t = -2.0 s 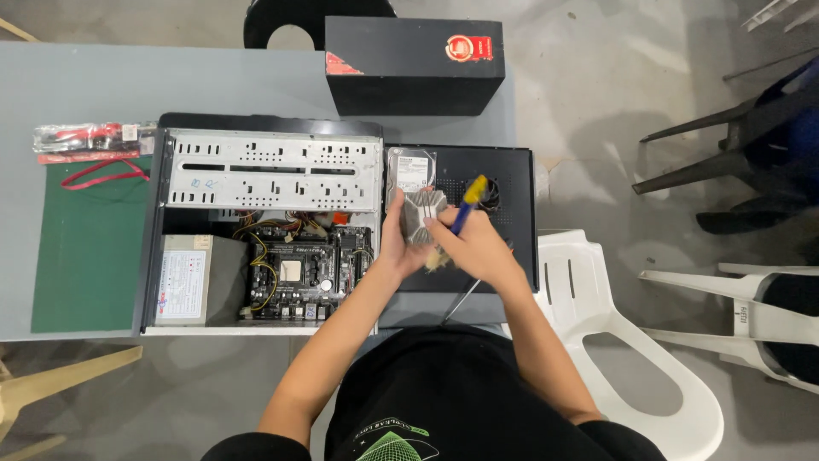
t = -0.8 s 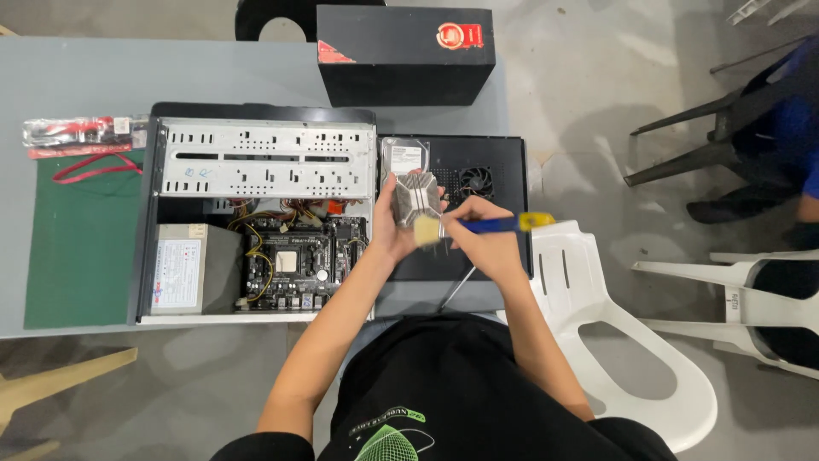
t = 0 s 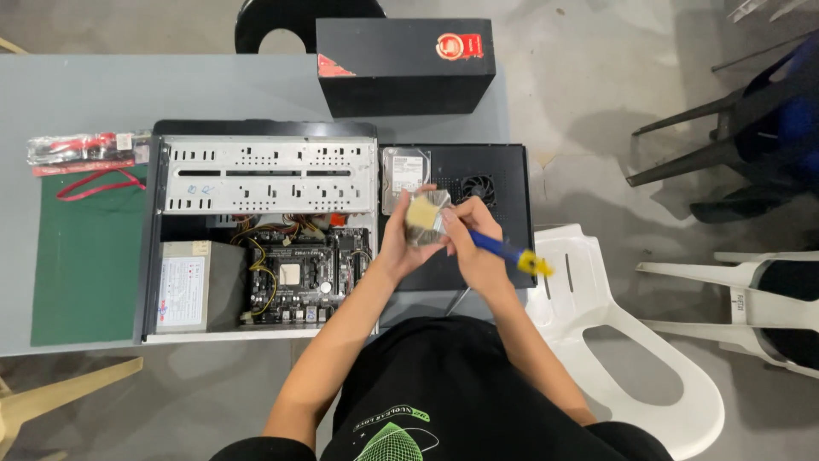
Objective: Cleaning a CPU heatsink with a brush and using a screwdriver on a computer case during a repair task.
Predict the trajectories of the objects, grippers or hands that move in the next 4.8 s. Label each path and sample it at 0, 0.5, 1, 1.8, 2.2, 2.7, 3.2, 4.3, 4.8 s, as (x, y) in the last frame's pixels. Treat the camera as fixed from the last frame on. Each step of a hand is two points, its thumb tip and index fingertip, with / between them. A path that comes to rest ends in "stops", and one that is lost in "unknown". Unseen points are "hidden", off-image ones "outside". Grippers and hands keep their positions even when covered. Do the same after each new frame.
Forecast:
silver finned CPU heatsink: (427, 218) (428, 218) (431, 219) (429, 220) (436, 236) (435, 234) (431, 214) (430, 217) (423, 214)
blue and yellow paintbrush: (480, 239) (472, 252) (476, 248) (480, 243) (484, 234) (478, 240) (499, 229) (503, 242) (518, 247)
left hand: (405, 190)/(437, 188) (401, 191)/(439, 188) (408, 198)/(442, 189) (400, 195)/(445, 191) (421, 200)/(465, 197) (416, 201)/(458, 194) (423, 206)/(445, 184) (422, 194)/(445, 191) (417, 187)/(437, 194)
right hand: (446, 214)/(445, 221) (452, 221)/(454, 225) (442, 228)/(443, 241) (450, 224)/(451, 217) (450, 223)/(457, 240) (454, 225)/(457, 238) (477, 210)/(476, 212) (475, 213)/(471, 210) (487, 213)/(475, 215)

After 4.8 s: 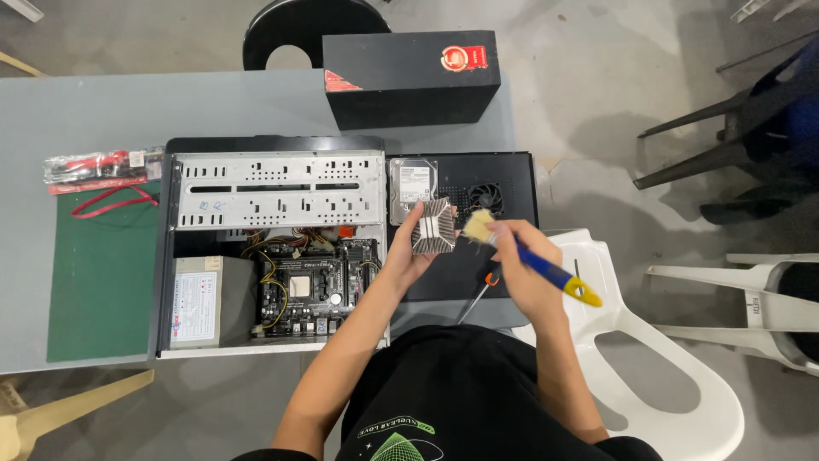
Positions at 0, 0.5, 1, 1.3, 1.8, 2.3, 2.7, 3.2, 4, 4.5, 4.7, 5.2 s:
blue and yellow paintbrush: (530, 260) (490, 269) (514, 259) (506, 242) (503, 259) (480, 263) (491, 264) (479, 248) (490, 284) (471, 267) (477, 263) (464, 259)
left hand: (426, 200)/(446, 206) (423, 206)/(436, 210) (428, 202)/(438, 211) (424, 202)/(431, 210) (446, 209)/(443, 216) (441, 199)/(421, 214) (438, 203)/(432, 213) (423, 205)/(434, 217) (422, 199)/(431, 216) (421, 199)/(426, 212) (421, 198)/(428, 212) (425, 200)/(432, 216)
right hand: (497, 226)/(485, 229) (462, 247)/(462, 230) (482, 232)/(485, 231) (485, 221)/(479, 218) (469, 238)/(465, 243) (453, 237)/(449, 232) (461, 238)/(454, 239) (454, 219)/(444, 219) (462, 257)/(455, 259) (445, 259)/(450, 257) (449, 245)/(456, 228) (438, 249)/(445, 241)

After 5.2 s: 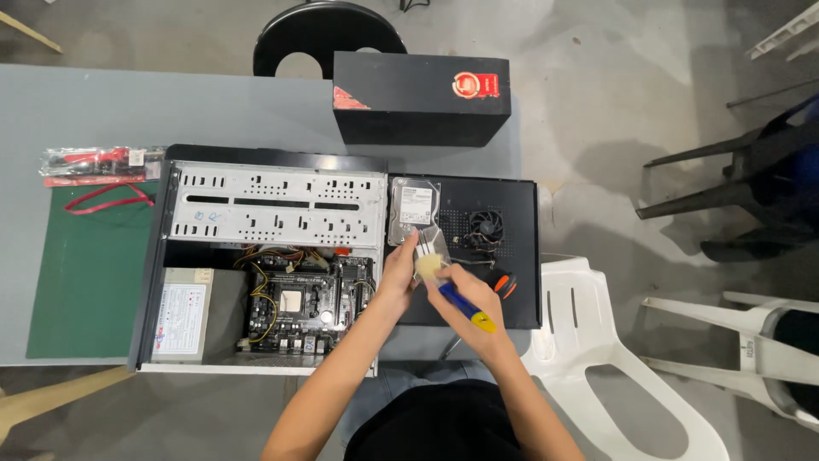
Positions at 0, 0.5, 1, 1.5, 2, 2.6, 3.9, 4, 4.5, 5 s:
silver finned CPU heatsink: (431, 250) (429, 258) (427, 264) (430, 265) (428, 268) (437, 270) (436, 265) (435, 268) (437, 262) (432, 259)
blue and yellow paintbrush: (456, 297) (465, 295) (464, 307) (474, 301) (481, 288) (492, 297) (508, 306) (482, 310) (490, 296) (496, 294)
left hand: (421, 229)/(428, 244) (424, 235)/(425, 246) (422, 233)/(430, 252) (437, 244)/(429, 254) (432, 242)/(428, 260) (433, 244)/(429, 253) (452, 272)/(438, 253) (451, 278)/(439, 259) (462, 278)/(434, 256) (438, 256)/(431, 253)
right hand: (430, 285)/(438, 277) (442, 289)/(443, 286) (438, 300)/(438, 293) (448, 286)/(449, 271) (460, 282)/(458, 271) (472, 273)/(473, 262) (480, 269)/(484, 264) (451, 294)/(454, 295) (455, 284)/(465, 291) (466, 280)/(478, 292)

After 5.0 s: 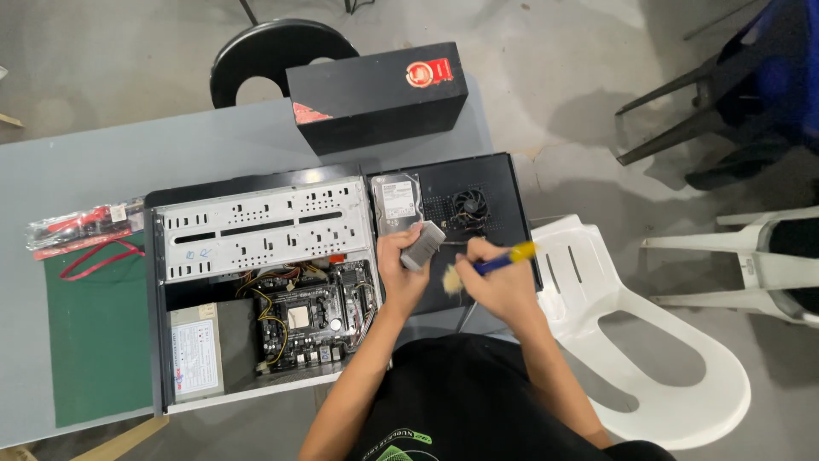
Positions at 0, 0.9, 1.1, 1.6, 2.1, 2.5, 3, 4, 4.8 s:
blue and yellow paintbrush: (489, 265) (487, 257) (515, 257) (562, 256) (498, 266) (511, 270) (514, 263) (497, 277) (536, 283)
left hand: (427, 242)/(420, 240) (441, 244)/(417, 232) (447, 245)/(434, 224) (436, 247)/(429, 229) (416, 226)/(427, 230) (402, 224)/(422, 230) (406, 225)/(424, 233) (412, 224)/(426, 235) (423, 225)/(434, 230)
right hand: (458, 259)/(471, 267) (464, 236)/(469, 225) (479, 225)/(487, 218) (530, 227)/(536, 212) (465, 251)/(461, 241) (484, 248)/(479, 238) (486, 236)/(482, 220) (454, 272)/(446, 261) (495, 256)/(489, 247)

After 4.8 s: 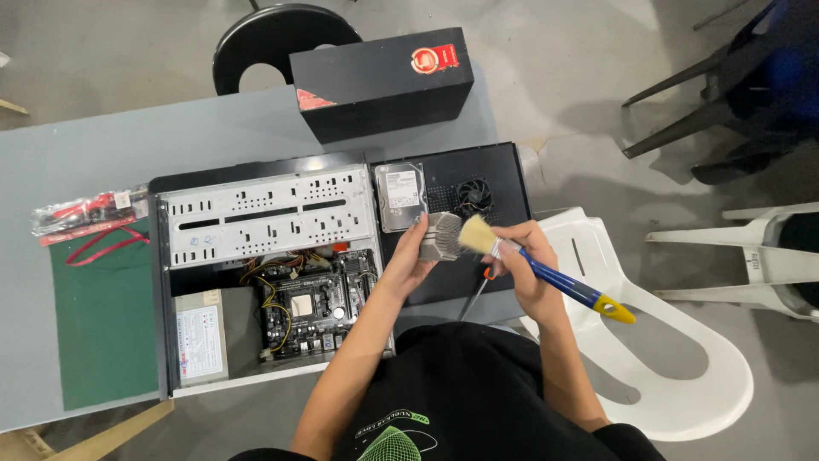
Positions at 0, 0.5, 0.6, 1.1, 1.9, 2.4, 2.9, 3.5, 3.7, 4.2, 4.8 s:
silver finned CPU heatsink: (440, 237) (441, 234) (440, 234) (438, 233) (434, 227) (432, 216) (436, 227) stops
blue and yellow paintbrush: (543, 270) (522, 266) (501, 265) (502, 262) (481, 257) (515, 247) (498, 239) (486, 250) (472, 265) (490, 251) (485, 251)
left hand: (428, 213)/(439, 219) (430, 219)/(437, 220) (428, 219)/(430, 222) (428, 220)/(426, 224) (432, 222)/(425, 213) (426, 218)/(415, 214) (427, 219)/(420, 214) (425, 218)/(424, 219) (421, 221)/(423, 223) stops
right hand: (502, 243)/(495, 234) (486, 249)/(479, 236) (473, 238)/(469, 238) (484, 241)/(482, 232) (455, 238)/(454, 233) (490, 221)/(487, 215) (473, 218)/(472, 213) (468, 224)/(468, 224) (441, 259)/(438, 260) (466, 226)/(467, 222) (454, 233)/(450, 236)

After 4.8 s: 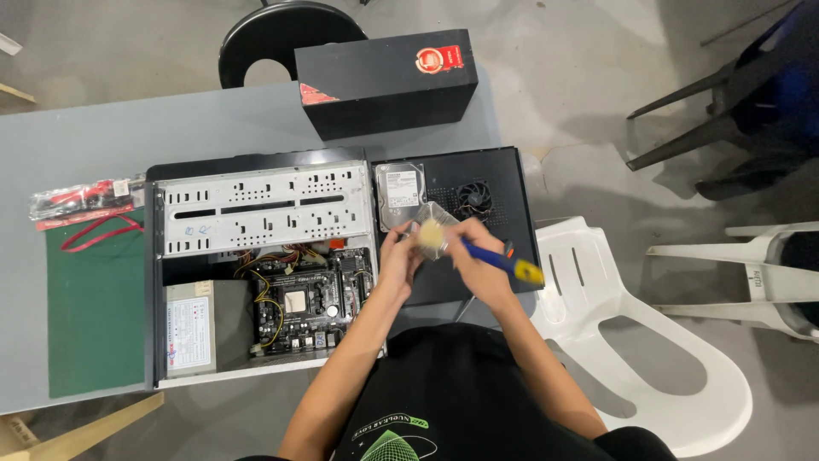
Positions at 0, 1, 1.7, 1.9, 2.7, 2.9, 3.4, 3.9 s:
silver finned CPU heatsink: (433, 229) (427, 230) (429, 233) (432, 234) (417, 235) (416, 234) (446, 234) (396, 273)
blue and yellow paintbrush: (480, 254) (472, 248) (484, 244) (472, 255) (493, 265) (470, 277) (501, 302) (498, 297)
left hand: (418, 224)/(415, 223) (414, 224)/(411, 223) (413, 226)/(414, 228) (413, 227)/(411, 228) (399, 223)/(410, 232) (395, 226)/(410, 234) (428, 229)/(436, 226) (385, 254)/(378, 252)
right hand: (449, 234)/(445, 237) (456, 226)/(450, 231) (467, 226)/(465, 228) (455, 253)/(459, 254) (467, 240)/(463, 235) (444, 255)/(437, 247) (471, 273)/(465, 259) (456, 280)/(455, 259)

